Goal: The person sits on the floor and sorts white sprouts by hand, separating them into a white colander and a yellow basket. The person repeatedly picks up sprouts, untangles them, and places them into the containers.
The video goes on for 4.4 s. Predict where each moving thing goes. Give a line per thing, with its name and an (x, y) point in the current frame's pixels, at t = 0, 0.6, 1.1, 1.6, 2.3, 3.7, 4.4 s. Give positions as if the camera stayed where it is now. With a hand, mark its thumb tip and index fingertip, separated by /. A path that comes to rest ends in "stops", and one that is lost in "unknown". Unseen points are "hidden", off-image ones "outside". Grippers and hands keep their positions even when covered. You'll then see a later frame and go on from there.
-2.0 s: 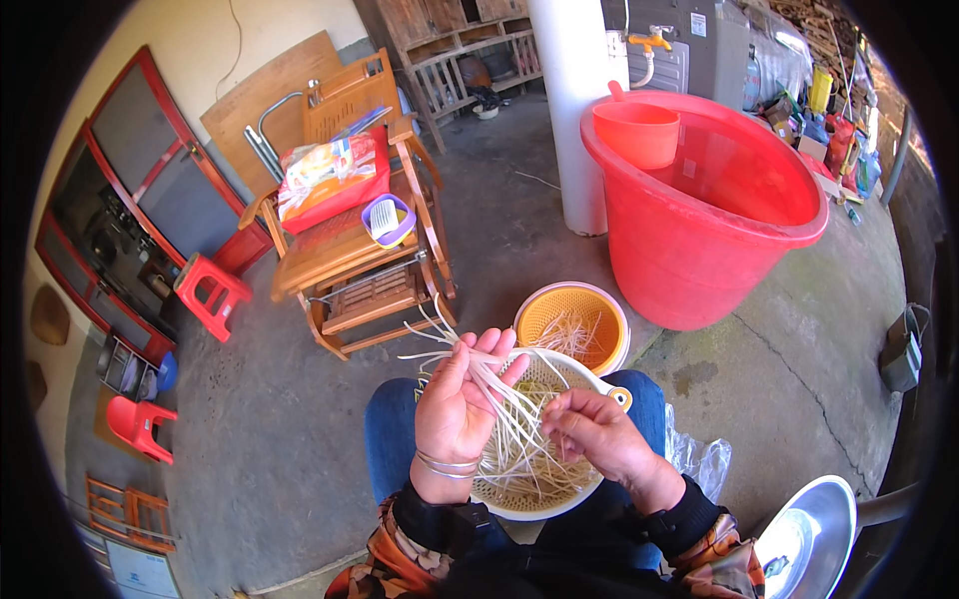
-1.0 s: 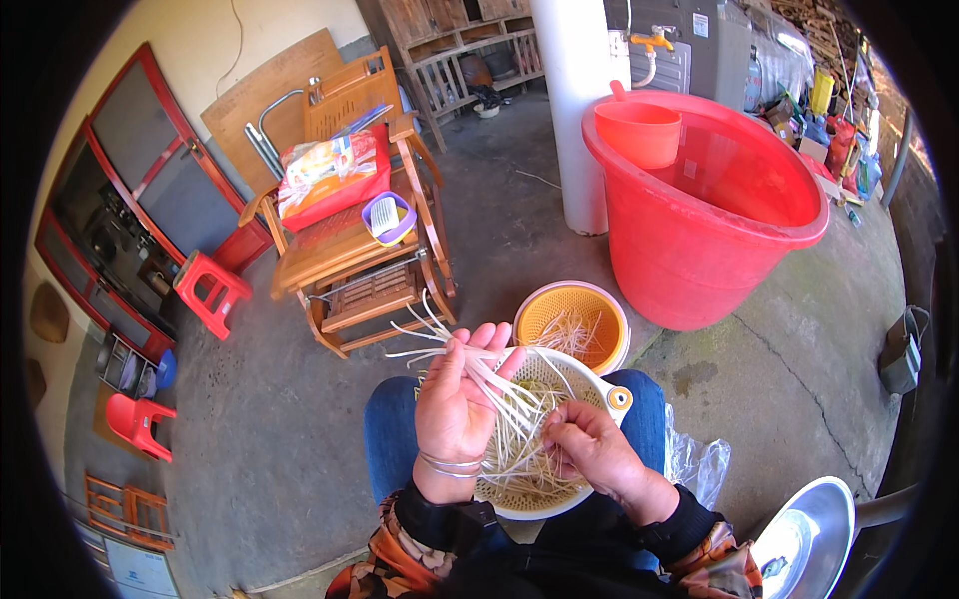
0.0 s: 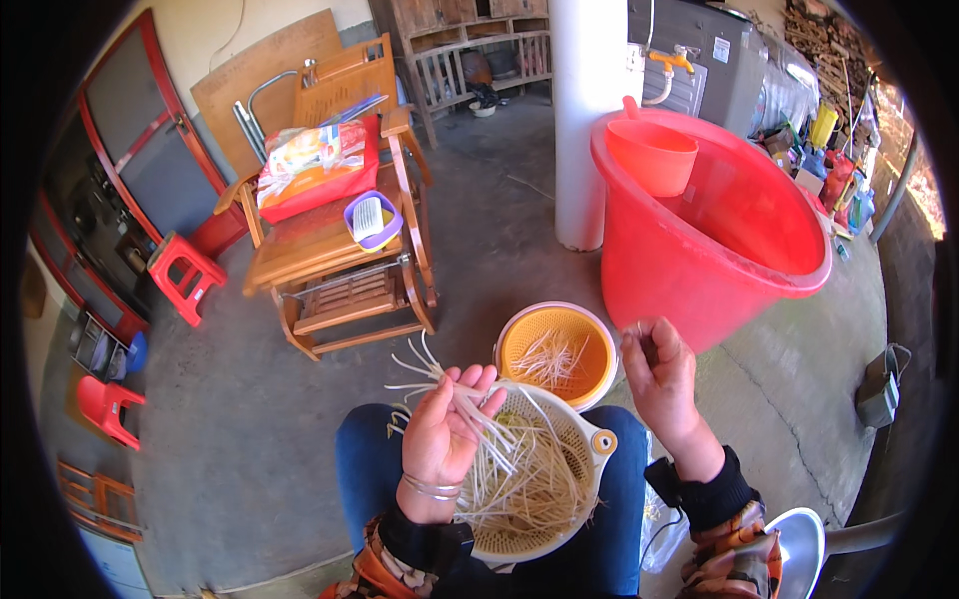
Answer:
bunch of white bean sprouts: (462, 403) (483, 415) (507, 355) (482, 372) (486, 375) (548, 357) (549, 360)
left hand: (443, 379)/(455, 373) (476, 391)/(493, 383) (521, 341)/(539, 331) (491, 353)/(510, 352) (494, 356)/(511, 359) (537, 319)/(521, 302) (505, 449)/(500, 449)
right hand: (626, 346)/(624, 340) (609, 334)/(599, 336) (620, 366)/(610, 365) (576, 386)/(578, 385) (659, 443)/(658, 439) (609, 336)/(609, 329) (613, 411)/(610, 409)

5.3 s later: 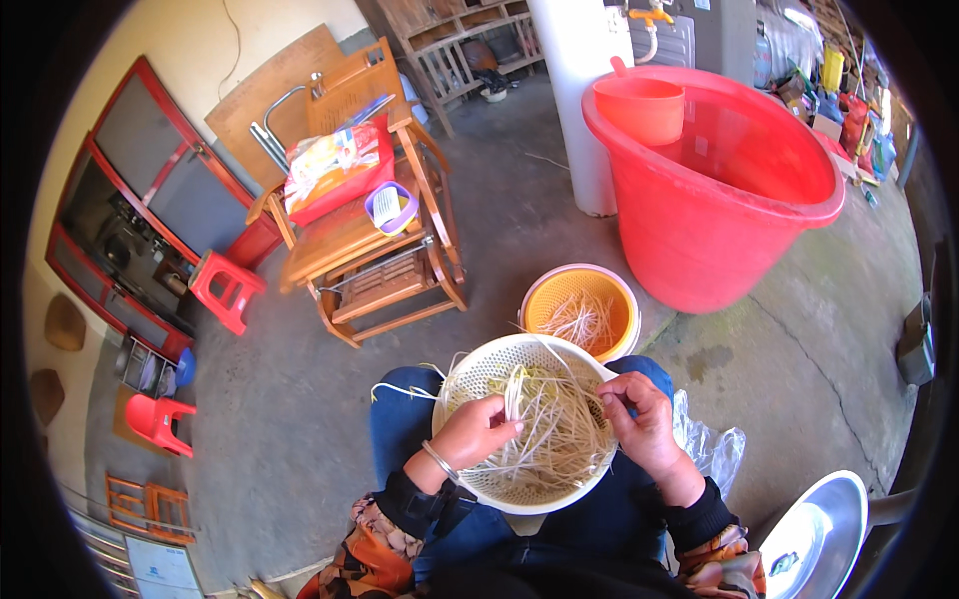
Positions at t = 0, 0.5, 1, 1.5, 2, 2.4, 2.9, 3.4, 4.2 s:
bunch of white bean sprouts: (514, 404) (512, 399) (521, 411) (502, 397) (510, 395) (501, 389) (515, 381) (477, 380) (498, 380)
left hand: (521, 423)/(515, 423) (522, 419)/(520, 424) (527, 437)/(526, 437) (507, 396)/(519, 406) (517, 393)/(519, 410) (514, 384)/(519, 389) (527, 390)/(526, 382) (481, 369)/(489, 371) (513, 376)/(519, 377)
right hand: (608, 399)/(602, 391) (564, 408)/(559, 395) (554, 414)/(554, 403) (592, 386)/(583, 389) (534, 418)/(530, 416) (562, 401)/(559, 408) (535, 413)/(535, 412) (589, 402)/(579, 406) (557, 423)/(555, 422)

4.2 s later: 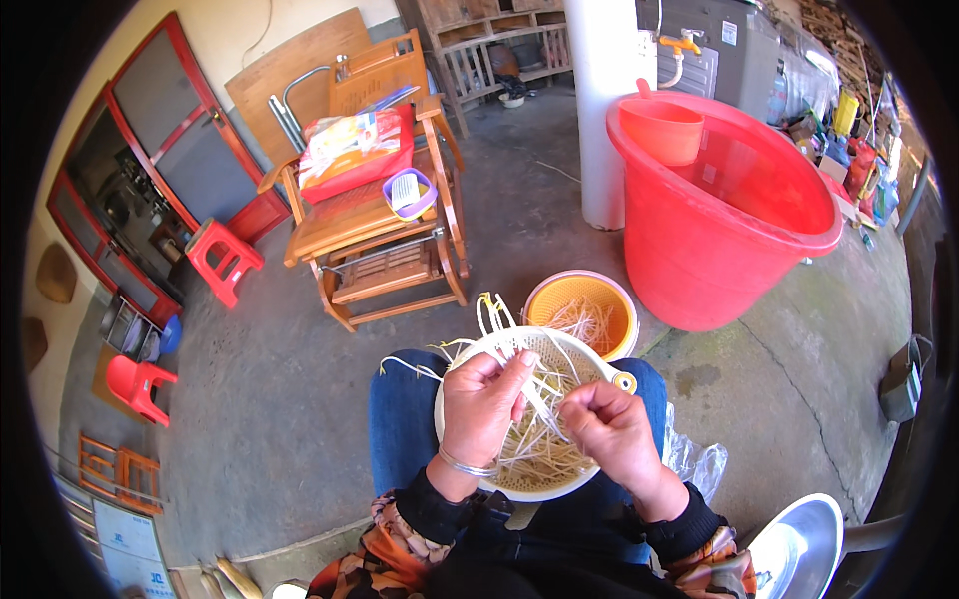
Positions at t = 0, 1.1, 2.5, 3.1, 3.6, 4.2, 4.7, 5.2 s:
bunch of white bean sprouts: (515, 362) (525, 368) (507, 362) (554, 355) (567, 302) (576, 311) hidden hidden
left hand: (531, 358)/(535, 361) (535, 360)/(539, 364) (513, 353)/(527, 353) (557, 346)/(566, 353) (566, 286)/(570, 297) (511, 406)/(502, 408) (505, 436)/(507, 437) (465, 393)/(473, 386)
right hand: (566, 409)/(565, 409) (556, 422)/(556, 420) (568, 421)/(559, 424) (687, 404)/(686, 409) (681, 481)/(685, 467) (674, 479)/(681, 478) (687, 434)/(690, 426) (664, 384)/(662, 370)

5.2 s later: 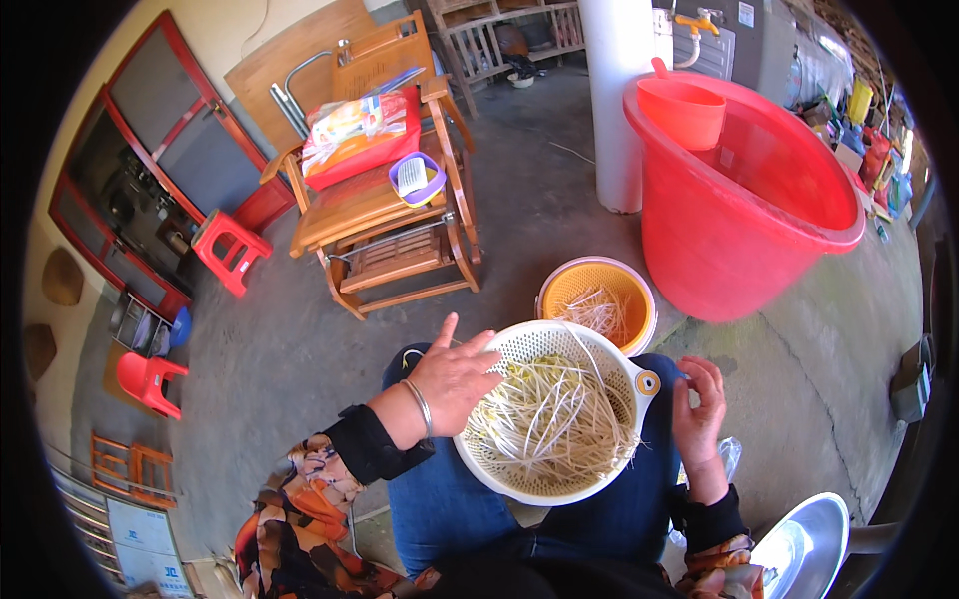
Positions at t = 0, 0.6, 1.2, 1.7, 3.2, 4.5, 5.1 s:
bunch of white bean sprouts: hidden (521, 410) (515, 404) (524, 382) (562, 396) (545, 401) (547, 398)
left hand: (478, 391)/(486, 383) (457, 398)/(459, 391) (483, 402)/(471, 395) (505, 353)/(508, 363) (544, 424)/(561, 418) (551, 412)/(565, 416) (547, 408)/(563, 419)
right hand: (685, 382)/(684, 368) (662, 393)/(661, 381) (535, 430)/(533, 394) (542, 418)/(544, 417) (560, 421)/(542, 417) (569, 406)/(572, 399) (575, 400)/(579, 393)

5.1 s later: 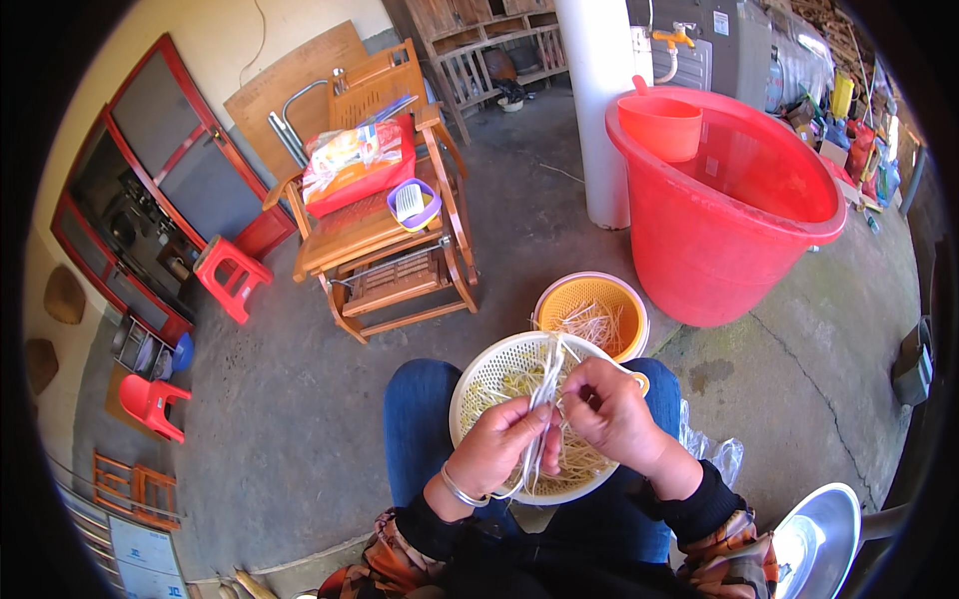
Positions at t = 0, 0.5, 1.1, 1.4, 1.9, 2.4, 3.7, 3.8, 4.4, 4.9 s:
bunch of white bean sprouts: (542, 401) (500, 378) (509, 376) (503, 374) (494, 358) (501, 357) (489, 353) stops
left hand: (542, 409)/(558, 420) (502, 370)/(523, 359) (515, 368)/(530, 362) (502, 359)/(513, 353) (498, 351)/(504, 338) (519, 356)/(525, 347) (500, 339)/(502, 333) (506, 341)/(508, 335) stops
right hand: (568, 400)/(571, 393) (590, 400)/(581, 398) (553, 414)/(551, 420) (564, 405)/(563, 410) (558, 417)/(548, 417) (555, 418)/(555, 406) (544, 420)/(549, 408) (543, 410)/(548, 399) (593, 376)/(590, 382) (550, 408)/(558, 397)

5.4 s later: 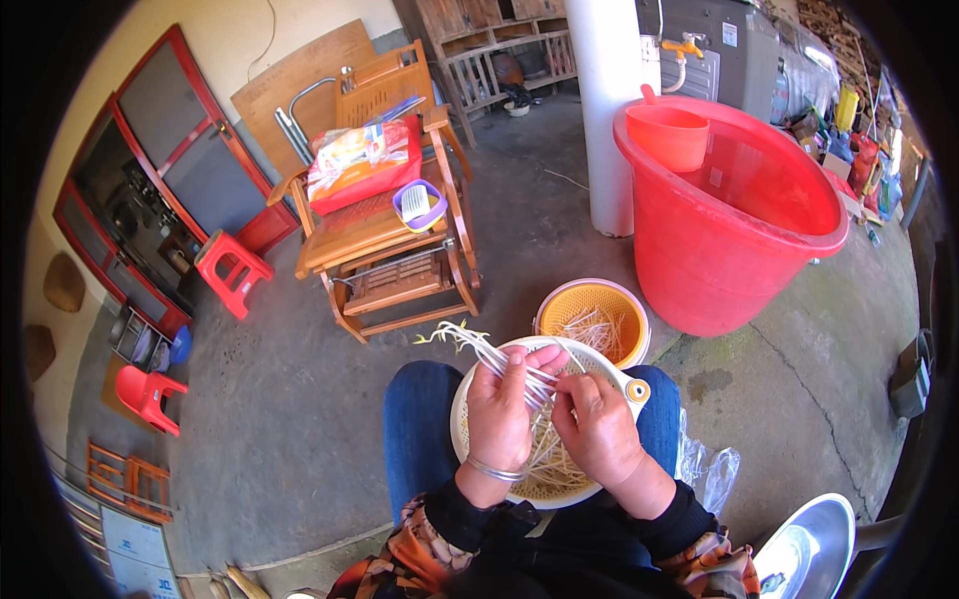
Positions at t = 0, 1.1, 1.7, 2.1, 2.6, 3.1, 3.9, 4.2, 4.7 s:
bunch of white bean sprouts: (499, 361) (484, 360) (486, 358) (476, 359) (478, 359) (472, 364) (562, 296) (593, 320) (593, 320)
left hand: (520, 354)/(528, 348) (494, 344)/(506, 339) (502, 347)/(515, 342) (483, 342)/(499, 339) (482, 342)/(495, 336) (463, 338)/(479, 330) (569, 273)/(567, 285) (543, 278)/(548, 282) (576, 373)/(574, 372)
right hand: (561, 400)/(564, 386) (539, 420)/(548, 409) (549, 412)/(561, 398) (567, 400)/(577, 391) (549, 418)/(546, 419) (591, 387)/(588, 382) (740, 400)/(737, 403) (728, 442)/(728, 449) (700, 474)/(705, 464)

